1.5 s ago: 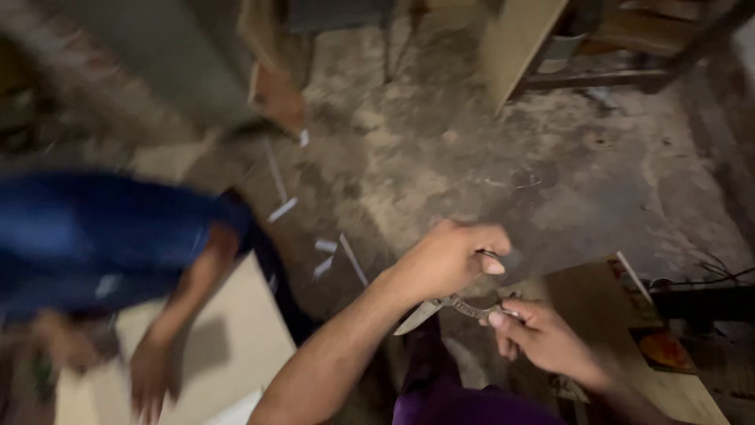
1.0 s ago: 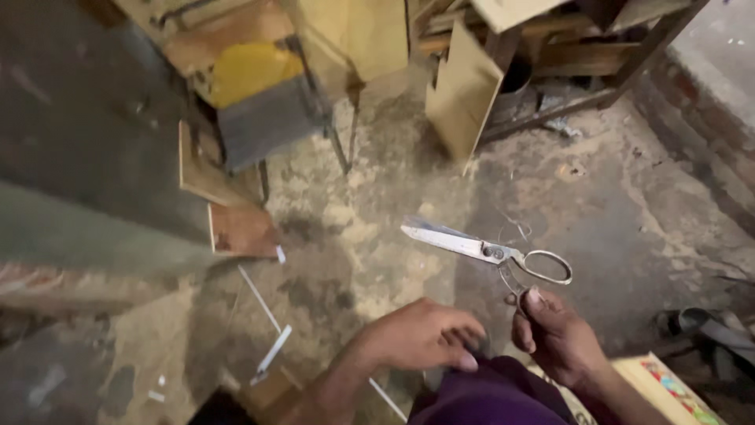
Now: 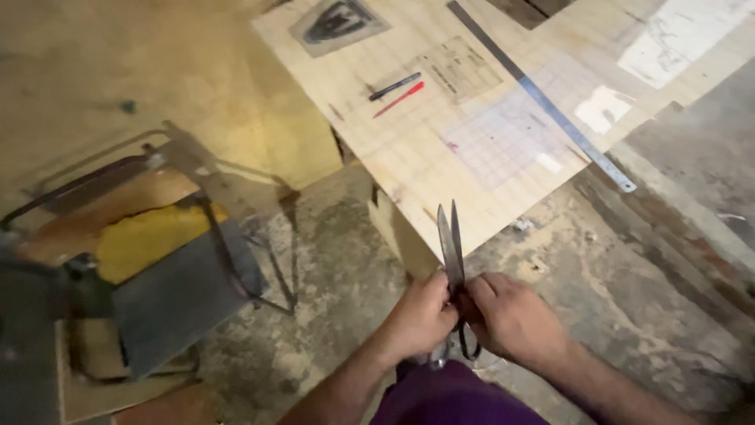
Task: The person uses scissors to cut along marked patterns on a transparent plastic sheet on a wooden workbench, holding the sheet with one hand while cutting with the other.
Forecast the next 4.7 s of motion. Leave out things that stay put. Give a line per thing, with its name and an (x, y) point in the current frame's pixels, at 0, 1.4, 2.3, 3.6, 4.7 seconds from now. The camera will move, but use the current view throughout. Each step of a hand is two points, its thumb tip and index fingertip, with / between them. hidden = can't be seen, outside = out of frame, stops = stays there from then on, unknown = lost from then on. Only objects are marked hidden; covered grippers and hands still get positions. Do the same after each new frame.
large metal scissors: (455, 277) (553, 256) (521, 223) (504, 286) (502, 290)
clear plastic sheet with striped pattern: (490, 148) (490, 148) (364, 90) (467, 71) (462, 74)
left hand: (461, 301)/(455, 289) (410, 176)/(378, 161) (342, 180)/(344, 173) (403, 139)/(412, 124) (403, 142)/(410, 129)
right hand: (467, 311)/(471, 295) (533, 292)/(528, 279) (502, 252)/(501, 243) (473, 338)/(476, 304) (476, 343)/(476, 311)

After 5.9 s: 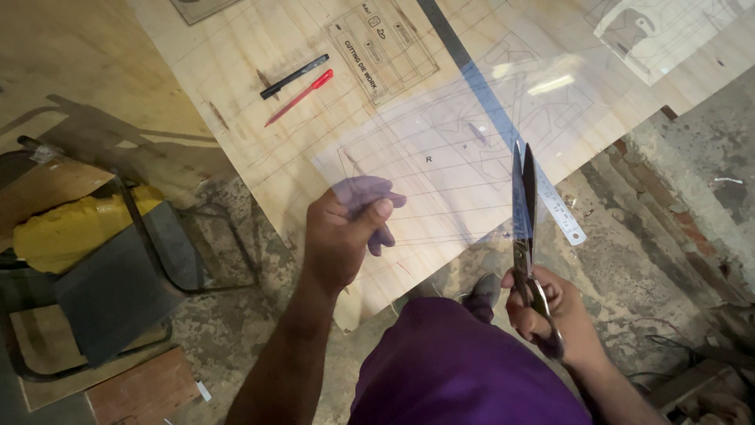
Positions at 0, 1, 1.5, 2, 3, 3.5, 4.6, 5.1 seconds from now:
large metal scissors: (525, 254) (527, 244) (527, 242) (541, 235) (633, 222) (535, 264) (527, 266) (525, 256)
clear plastic sheet with striped pattern: (448, 153) (460, 180) (454, 202) (454, 221) (474, 181) (416, 97) (434, 121) (440, 133)
left hand: (384, 203)/(386, 188) (397, 222)/(401, 208) (398, 233)/(403, 220) (401, 244)/(407, 230) (440, 231)/(449, 214) (384, 169)/(395, 149) (396, 182)/(409, 164) (402, 191)/(416, 174)
right hand: (510, 319)/(506, 286) (502, 307)/(504, 282) (503, 304)/(504, 279) (516, 297)/(513, 280) (538, 244)/(569, 233) (519, 336)/(514, 291) (511, 334)/(507, 298) (503, 329)/(504, 295)

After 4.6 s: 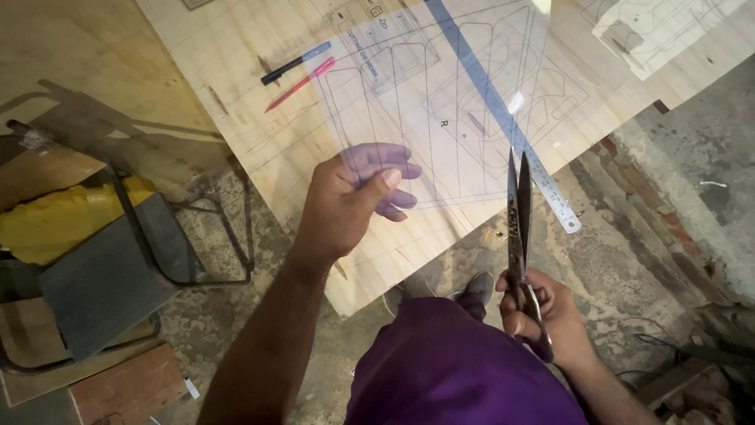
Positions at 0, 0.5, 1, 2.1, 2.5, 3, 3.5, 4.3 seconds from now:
large metal scissors: (519, 257) (518, 248) (519, 239) (516, 206) (495, 184) (493, 178) (494, 181) (544, 144)
clear plastic sheet with striped pattern: (431, 112) (437, 124) (441, 139) (441, 156) (427, 138) (428, 154) (427, 165) (427, 193)
left hand: (394, 171)/(406, 155) (400, 180)/(413, 164) (406, 190)/(419, 176) (409, 202)/(420, 190) (399, 185)/(408, 175) (402, 200)/(412, 189) (397, 207)/(408, 196) (374, 220)/(391, 209)
right hand: (504, 323)/(499, 290) (496, 319)/(497, 286) (495, 309)/(496, 275) (505, 272)/(497, 250) (481, 237)/(482, 226) (472, 229)/(476, 223) (473, 229)/(474, 224) (517, 190)/(510, 181)

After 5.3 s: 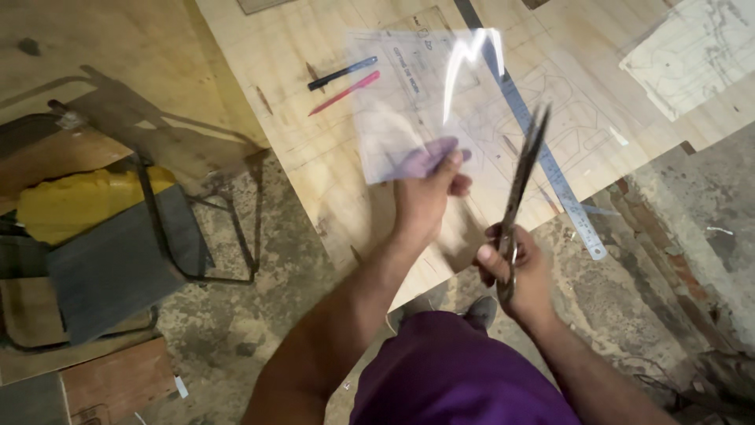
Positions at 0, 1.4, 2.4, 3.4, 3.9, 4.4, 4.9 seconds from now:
large metal scissors: (514, 210) (499, 210) (498, 211) (499, 208) (500, 203) (505, 197) (508, 195)
clear plastic sheet with striped pattern: (425, 100) (432, 85) (430, 84) (438, 90) (445, 109) (452, 126) (452, 138)
left hand: (456, 155)/(455, 142) (469, 145)/(468, 133) (467, 140)/(465, 129) (470, 148)/(471, 139) (469, 164)/(475, 154) (474, 179)/(481, 168) (476, 190)/(484, 179)
right hand: (480, 250)/(487, 238) (484, 263)/(476, 245) (485, 270)/(474, 249) (478, 264)/(478, 250) (483, 259)/(478, 242) (481, 253)/(480, 240) (483, 248)/(483, 237)

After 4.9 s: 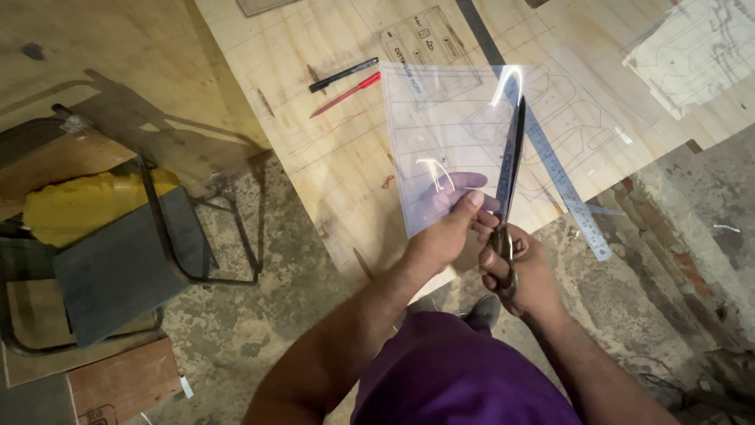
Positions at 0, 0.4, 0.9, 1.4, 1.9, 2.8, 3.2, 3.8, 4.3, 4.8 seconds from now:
large metal scissors: (507, 198) (507, 198) (505, 200) (516, 211) (544, 244) (604, 260) (600, 258) (648, 231) (683, 190) (634, 184)
clear plastic sheet with striped pattern: (451, 142) (451, 156) (445, 171) (381, 179) (370, 194) stops
clear plastic sheet with angular pattern: (539, 130) (539, 130) (539, 130) (539, 130) (539, 130) (539, 130) (547, 184) (529, 176) stops
left hand: (476, 193)/(484, 182) (476, 206)/(482, 195) (471, 219)/(477, 209) (422, 211)/(427, 201) (408, 210)/(418, 208) (531, 275)/(517, 248) (533, 252)/(529, 234) (485, 198)/(467, 141) (492, 205)/(482, 152) (493, 205)/(479, 153)
right hand: (483, 252)/(483, 240) (480, 252)/(478, 242) (481, 252)/(479, 242) (485, 263)/(495, 251) (523, 290)/(529, 275) (578, 310)/(574, 292) (579, 304)/(570, 288) (600, 251)/(604, 255) (631, 227)/(645, 224) (593, 212)/(604, 215)

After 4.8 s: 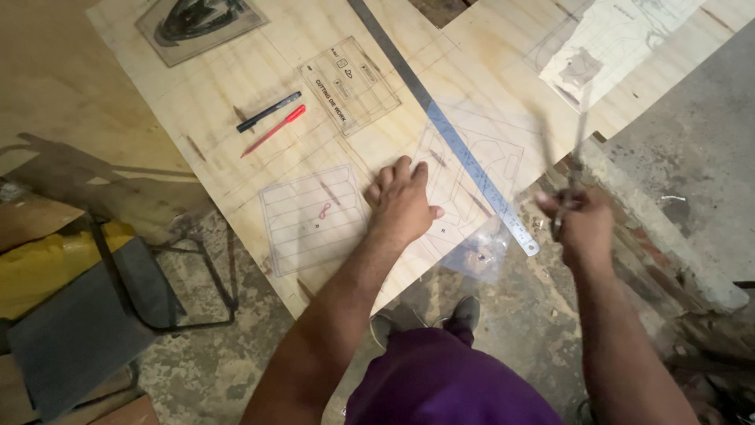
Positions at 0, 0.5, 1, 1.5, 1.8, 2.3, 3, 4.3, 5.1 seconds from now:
large metal scissors: (576, 171) (558, 118) (609, 85) (566, 137) (551, 229) (519, 281) (508, 270) (500, 259) (497, 247)
clear plastic sheet with angular pattern: (470, 183) (455, 176) (473, 174) (423, 170) (429, 151) (419, 104) (411, 108) (406, 113) (411, 118)
left hand: (443, 212)/(423, 164) (440, 183)/(392, 134) (399, 193)/(432, 183) (389, 215)/(383, 188) (390, 204)/(387, 172) (379, 172)/(369, 139) (376, 176)/(367, 147) (372, 180)/(365, 149) (375, 184)/(370, 156)
right hand: (542, 204)/(554, 205) (512, 170)/(533, 149) (545, 149)/(567, 116) (528, 182)/(549, 178) (543, 270)/(534, 261) (528, 335)/(508, 310) (503, 330)/(494, 303) (491, 317)/(487, 297) (486, 298)/(481, 284)

